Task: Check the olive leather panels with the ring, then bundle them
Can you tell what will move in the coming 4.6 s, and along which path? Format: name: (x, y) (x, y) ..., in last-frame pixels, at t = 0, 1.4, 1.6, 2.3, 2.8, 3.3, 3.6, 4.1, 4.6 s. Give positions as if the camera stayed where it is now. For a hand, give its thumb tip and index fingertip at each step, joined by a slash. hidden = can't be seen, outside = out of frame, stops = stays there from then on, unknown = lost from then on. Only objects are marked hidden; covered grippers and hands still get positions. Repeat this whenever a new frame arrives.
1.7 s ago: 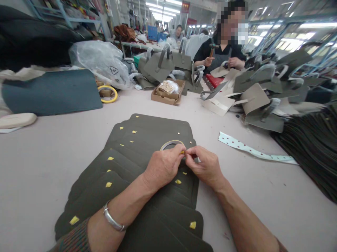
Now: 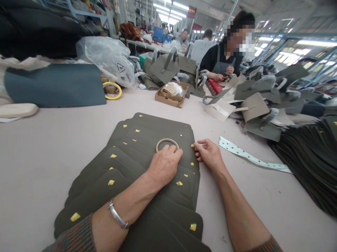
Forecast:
left hand: (178, 157)/(178, 159) (175, 151)/(176, 152) (175, 152)/(176, 153) (175, 152)/(176, 153) (175, 150)/(178, 150) (174, 149)/(178, 147) (180, 154)/(187, 141) (181, 154)/(183, 149) (179, 150)/(178, 154)
right hand: (194, 144)/(195, 144) (193, 149)/(191, 151) (191, 146)/(191, 149) (190, 148)/(192, 142) (188, 157)/(189, 149) (187, 158)/(184, 153) (189, 153)/(183, 150) (188, 154)/(185, 156) (183, 148)/(184, 150)

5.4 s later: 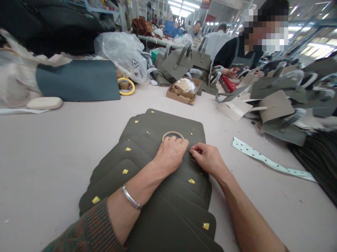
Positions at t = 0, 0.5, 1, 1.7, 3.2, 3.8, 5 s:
roll of double-sided tape: (173, 139) (171, 140) (169, 139) (182, 143) (172, 138) (171, 139) (180, 138)
left hand: (181, 148)/(184, 149) (180, 146)/(183, 148) (181, 144)/(183, 145) (191, 151)/(197, 138) (181, 146)/(182, 148) (182, 146)/(183, 147) (190, 148)/(195, 135)
right hand: (193, 151)/(191, 152) (193, 151)/(191, 154) (190, 155)/(191, 159) (198, 151)/(194, 150) (195, 140)/(193, 142) (195, 141)/(193, 143) (196, 147)/(192, 144)

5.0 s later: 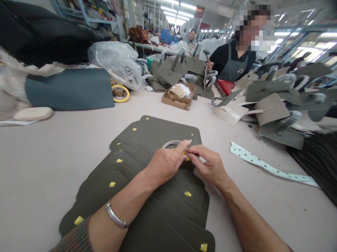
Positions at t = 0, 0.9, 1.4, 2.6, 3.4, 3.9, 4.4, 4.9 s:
roll of double-sided tape: (174, 147) (174, 146) (166, 147) (166, 148) (171, 145) (174, 147) (173, 146) (178, 141)
left hand: (185, 157)/(190, 143) (183, 152)/(183, 155) (177, 155)/(177, 157) (177, 156)/(178, 156) (180, 153)/(183, 153) (184, 156)/(189, 142) (183, 155)/(183, 156) (191, 149)/(190, 152)
right hand: (192, 156)/(187, 153) (194, 145)/(194, 148) (197, 146)/(198, 148) (193, 160)/(192, 162) (191, 163)/(192, 167) (190, 155)/(185, 154) (191, 155)/(188, 157) (196, 144)/(196, 147)

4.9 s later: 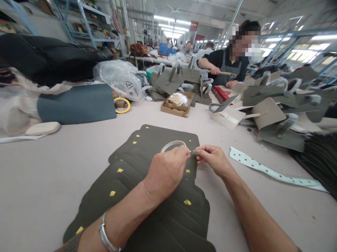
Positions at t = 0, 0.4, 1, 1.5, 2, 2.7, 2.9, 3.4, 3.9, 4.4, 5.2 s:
roll of double-sided tape: (174, 149) (171, 145) (169, 145) (166, 146) (172, 144) (177, 146) (176, 147) (174, 147) (171, 148) (171, 147) (171, 144)
fanned stack of olive leather panels: (145, 190) (145, 190) (145, 190) (146, 188) stops
left hand: (187, 156)/(187, 159) (181, 143)/(184, 145) (178, 150)/(180, 151) (175, 152)/(177, 152) (181, 149)/(184, 147) (184, 154)/(189, 147) (185, 153)/(185, 154) (184, 151)/(184, 154) (181, 155)/(182, 157) (180, 155)/(182, 156) (178, 151)/(181, 152)
right hand: (194, 151)/(194, 153) (192, 151)/(193, 153) (191, 151)/(189, 150) (191, 151)/(189, 154) (192, 158)/(191, 159) (191, 153)/(188, 155) (192, 153)/(189, 155) (195, 144)/(195, 147) (194, 145)/(193, 148) (195, 145)/(195, 149) (192, 145)/(192, 147)

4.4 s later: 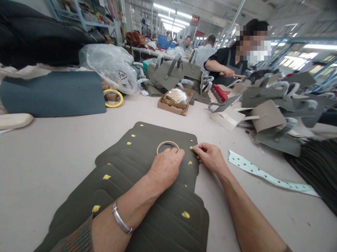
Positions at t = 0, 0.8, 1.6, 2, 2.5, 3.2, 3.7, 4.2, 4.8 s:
roll of double-sided tape: (168, 149) (168, 146) (174, 148) (175, 149) (175, 149) (173, 151) (168, 160) (169, 153) (169, 154)
left hand: (178, 158)/(180, 160) (176, 154)/(180, 155) (184, 155)/(190, 141) (183, 156)/(188, 148) (185, 154)/(185, 157) (184, 168)/(185, 160) (186, 181)/(182, 174) (182, 164)/(183, 162) (183, 165)/(183, 167)
right hand: (195, 147)/(194, 151) (191, 147)/(190, 149) (190, 155)/(184, 150) (191, 155)/(187, 158) (192, 151)/(191, 155) (195, 153)/(195, 154) (194, 157)/(190, 158) (194, 167)/(195, 168) (195, 174)/(196, 178)

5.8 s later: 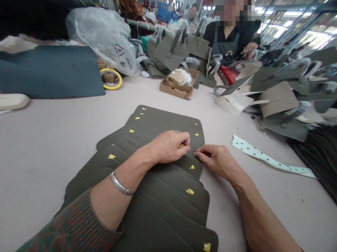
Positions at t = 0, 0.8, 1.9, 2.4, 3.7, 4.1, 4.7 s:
roll of double-sided tape: (174, 137) (182, 134) (182, 135) (173, 129) (171, 131) (174, 129) (180, 135)
left hand: (187, 147)/(186, 149) (188, 143)/(198, 133) (193, 140)/(192, 143) (181, 138)/(184, 140) (181, 140)/(184, 142) (182, 136)/(186, 138) (188, 141)/(195, 128)
right hand: (198, 154)/(196, 157) (201, 145)/(197, 144) (198, 138)/(197, 141) (199, 140)/(200, 142) (197, 140)/(194, 139) (198, 148)/(196, 152) (196, 140)/(191, 140)

